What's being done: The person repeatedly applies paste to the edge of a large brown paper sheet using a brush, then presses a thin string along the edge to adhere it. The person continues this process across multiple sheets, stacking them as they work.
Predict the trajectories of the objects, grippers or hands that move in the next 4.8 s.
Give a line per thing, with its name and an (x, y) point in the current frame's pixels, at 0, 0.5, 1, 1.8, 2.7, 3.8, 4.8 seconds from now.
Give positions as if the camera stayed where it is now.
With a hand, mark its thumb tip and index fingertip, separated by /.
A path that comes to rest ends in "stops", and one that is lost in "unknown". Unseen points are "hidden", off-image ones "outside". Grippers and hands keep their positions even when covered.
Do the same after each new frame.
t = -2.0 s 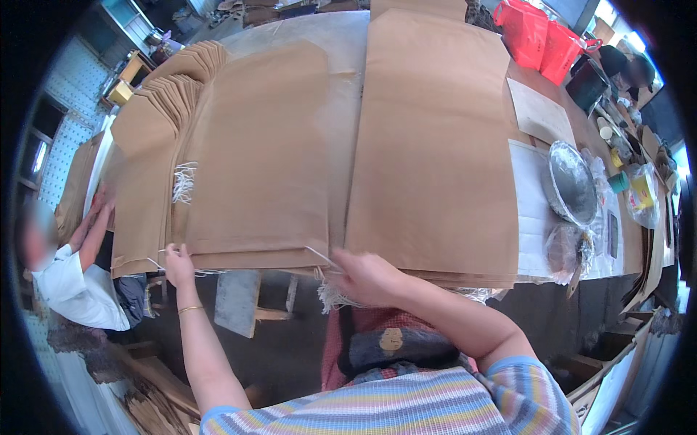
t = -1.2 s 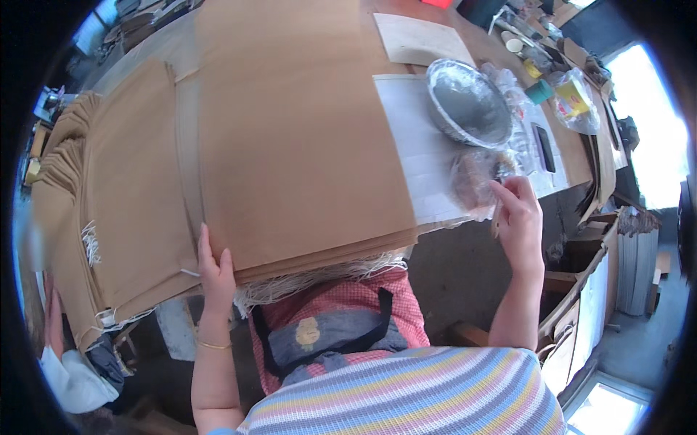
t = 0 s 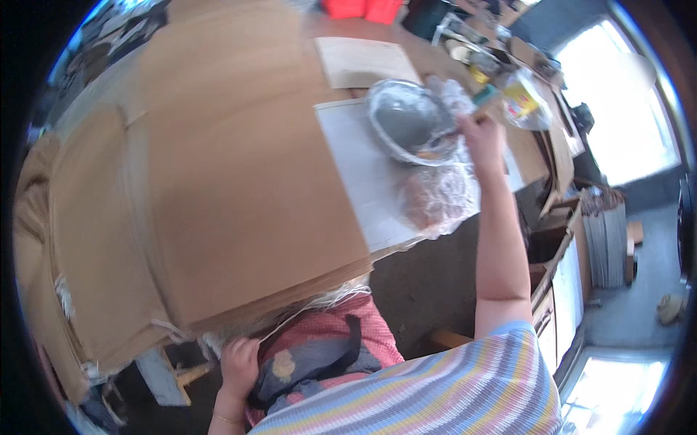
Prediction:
wooden-handled paste brush: (463, 123) (235, 299) (260, 277) (455, 214) stops
large brown paper sheet: (242, 169) (242, 169) (242, 169) (242, 169) (242, 169) (242, 169) (186, 187)
thin white string: (289, 320) hidden hidden (283, 329) (280, 267) (182, 305) (143, 347)
left hand: (256, 345)/(256, 340) (222, 344)/(220, 341) (223, 336)/(221, 337) (231, 363)/(228, 359) (194, 290)/(192, 287) (277, 305)/(250, 265) (140, 336)/(148, 338)
right hand: (458, 115)/(463, 128) (243, 301)/(233, 292) (263, 276)/(266, 272) (463, 224)/(452, 209) (362, 243)/(368, 237) (270, 302)/(260, 260) (299, 257)/(295, 241)

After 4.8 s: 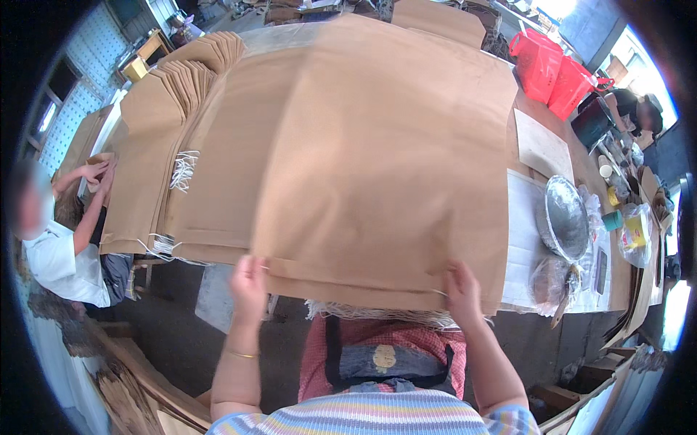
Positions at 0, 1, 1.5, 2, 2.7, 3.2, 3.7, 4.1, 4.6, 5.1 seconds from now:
wooden-handled paste brush: (565, 296) (566, 294) (502, 307) (452, 277) (496, 278) (566, 300) stops
large brown paper sheet: (387, 169) (267, 152) stops
large brown paper sheet: hidden (428, 196) (428, 196) (428, 196) (428, 196) (428, 196) (428, 196) (428, 196) (428, 196) (431, 177)
thin white string: (265, 268) (347, 280) stops
thin white string: hidden hidden (386, 323) (321, 321) (359, 318) (388, 315) (404, 331) (424, 269) (431, 273) (284, 269)
left hand: (260, 257)/(262, 263) (359, 331)/(358, 330) (363, 325)/(367, 321) (316, 350)/(318, 349) (343, 305)/(342, 303) (351, 324)/(351, 325) (334, 320)/(337, 315) (350, 257)/(347, 252) (348, 272)/(363, 263) (357, 263)/(352, 256)
right hand: (445, 276)/(446, 262) (564, 310)/(562, 291) (503, 299)/(502, 296) (446, 269)/(446, 269) (492, 269)/(498, 278) (565, 313)/(566, 297) (480, 345)/(476, 336) (492, 283)/(495, 281) (482, 297)/(496, 292) (478, 276)/(482, 274)

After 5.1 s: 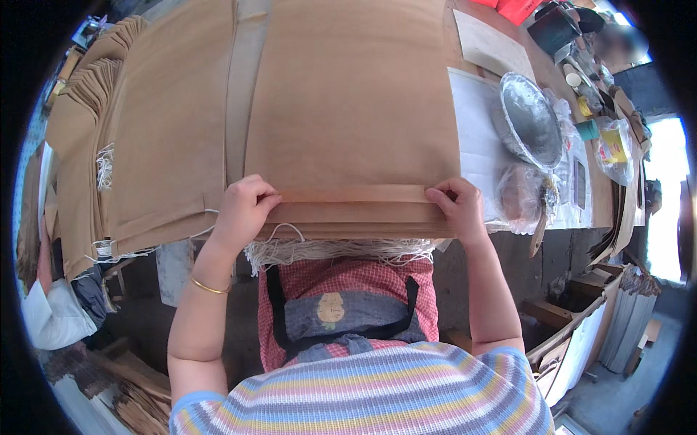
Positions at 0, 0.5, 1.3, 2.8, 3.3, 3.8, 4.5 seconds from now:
wooden-handled paste brush: (542, 221) (542, 221) hidden (558, 211) (551, 134) (554, 158) (343, 205)
large brown paper sheet: (351, 87) (359, 94) (357, 96) (173, 112) stops
thin white string: (203, 232) (248, 209) (484, 256) (213, 220) stops
left hand: (278, 204)/(271, 197) (326, 246)/(304, 185) (277, 237)/(274, 241) (251, 198)/(241, 165) (302, 275)/(306, 261) (294, 272)/(299, 263) (283, 250)/(281, 246)
right hand: (431, 194)/(435, 190) (363, 223)/(383, 177) (484, 225)/(479, 201) (557, 219)/(560, 209) (552, 124)/(550, 133) (578, 157)/(573, 155) (328, 212)/(327, 201)

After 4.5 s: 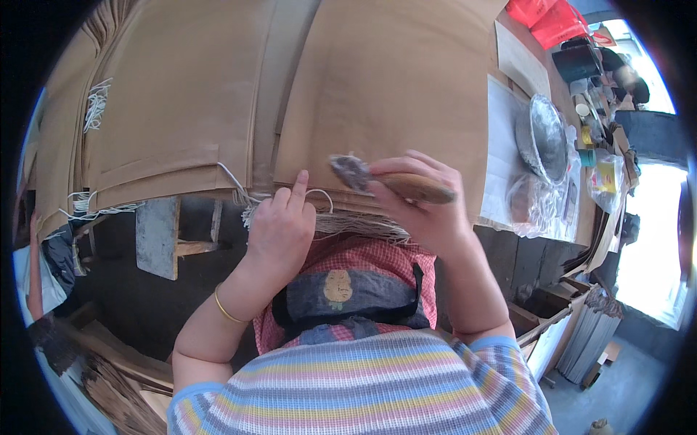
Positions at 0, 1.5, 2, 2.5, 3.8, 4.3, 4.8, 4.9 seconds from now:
wooden-handled paste brush: (390, 182) (544, 227) stops
large brown paper sheet: (390, 82) (390, 82) (390, 82) (390, 82) (390, 82) (390, 82) (410, 69) (397, 77)
thin white string: hidden (409, 202) (399, 178) (396, 178) hidden (455, 192) (482, 220) (493, 232)
left hand: (300, 220)/(298, 215) (287, 177)/(287, 172) (300, 156)/(303, 151) (304, 184)/(320, 167) (301, 175)/(282, 135) unknown
right hand: (380, 186)/(382, 174) (490, 229)/(488, 222) (467, 203)/(474, 204) (464, 195)/(473, 188) (460, 189)/(475, 176) (462, 188)/(475, 180) (492, 201)/(494, 185) (489, 213)/(486, 200)

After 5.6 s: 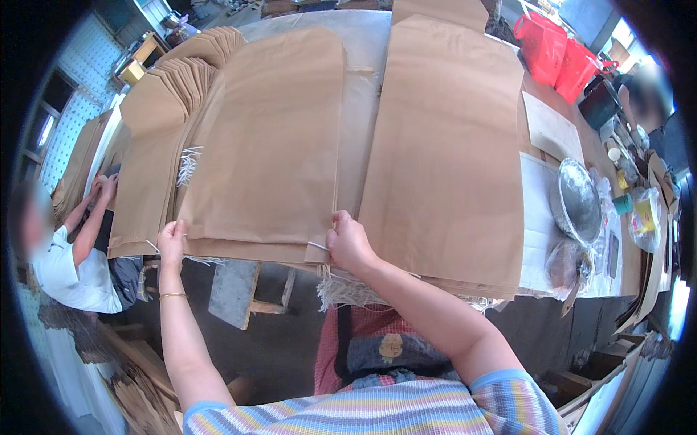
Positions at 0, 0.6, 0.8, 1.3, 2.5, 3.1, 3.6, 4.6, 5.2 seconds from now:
wooden-handled paste brush: (575, 286) (575, 286) (583, 286) (590, 214) (445, 261) (523, 267) (578, 286) stops
thin white string: hidden hidden hidden hidden hidden hidden (448, 319) (450, 259) (444, 261)
left hand: (181, 220)/(185, 227) (363, 256)/(354, 222) (349, 242)/(345, 213) (333, 323)/(323, 311) (369, 293)/(369, 290) (360, 290)/(363, 286) (380, 324)/(380, 325) (372, 248)/(371, 243) (383, 273)/(390, 255)
right hand: (328, 230)/(333, 219) (578, 299)/(576, 275) (584, 293)/(585, 279) (584, 208)/(586, 215) (439, 264)/(440, 254) (516, 261)/(522, 266) (573, 300)/(574, 283) (511, 276)/(518, 276) (502, 275)/(504, 266)

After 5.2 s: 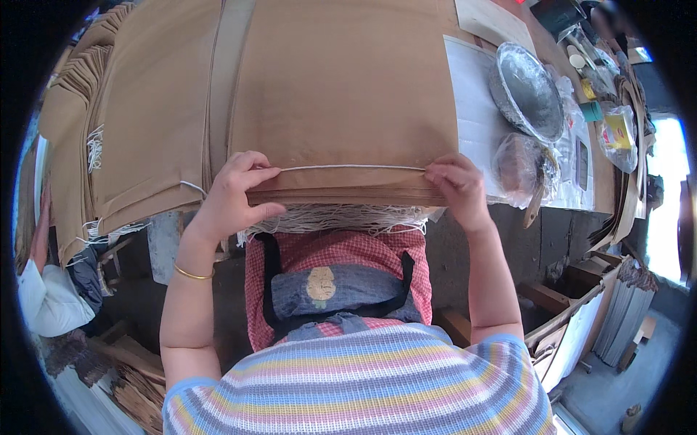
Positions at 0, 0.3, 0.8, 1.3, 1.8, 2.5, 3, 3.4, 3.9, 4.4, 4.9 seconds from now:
wooden-handled paste brush: (539, 192) (539, 192) (539, 192) (539, 192) (539, 192) (539, 192) (570, 211) (452, 161) (316, 145) (437, 141) (546, 184)
large brown paper sheet: (346, 76) (341, 68) (352, 62) (348, 62) (162, 91) (153, 100) stops
thin white string: (351, 166) (385, 166) (439, 167) (348, 168) (252, 176) (191, 193) stops
thin white string: hidden hidden hidden hidden hidden hidden hidden hidden hidden (282, 204) (346, 249)
left hand: (270, 195)/(273, 172) (264, 161)/(254, 157) (288, 190)/(250, 144) (243, 183)/(234, 167) (101, 218)/(109, 227) (173, 220)/(167, 219) (308, 226)/(305, 226) (304, 241)/(305, 232) (271, 214)/(269, 208) (259, 211)/(258, 210) (270, 280)/(268, 281)
right hand: (431, 176)/(432, 164) (426, 156)/(433, 147) (418, 172)/(458, 144) (475, 182)/(468, 161) (260, 156)/(259, 139) (499, 209)/(486, 183) (566, 203)/(566, 204) (467, 159)/(461, 153) (314, 135)/(329, 144) (435, 128)/(448, 145) (488, 224)/(486, 196)

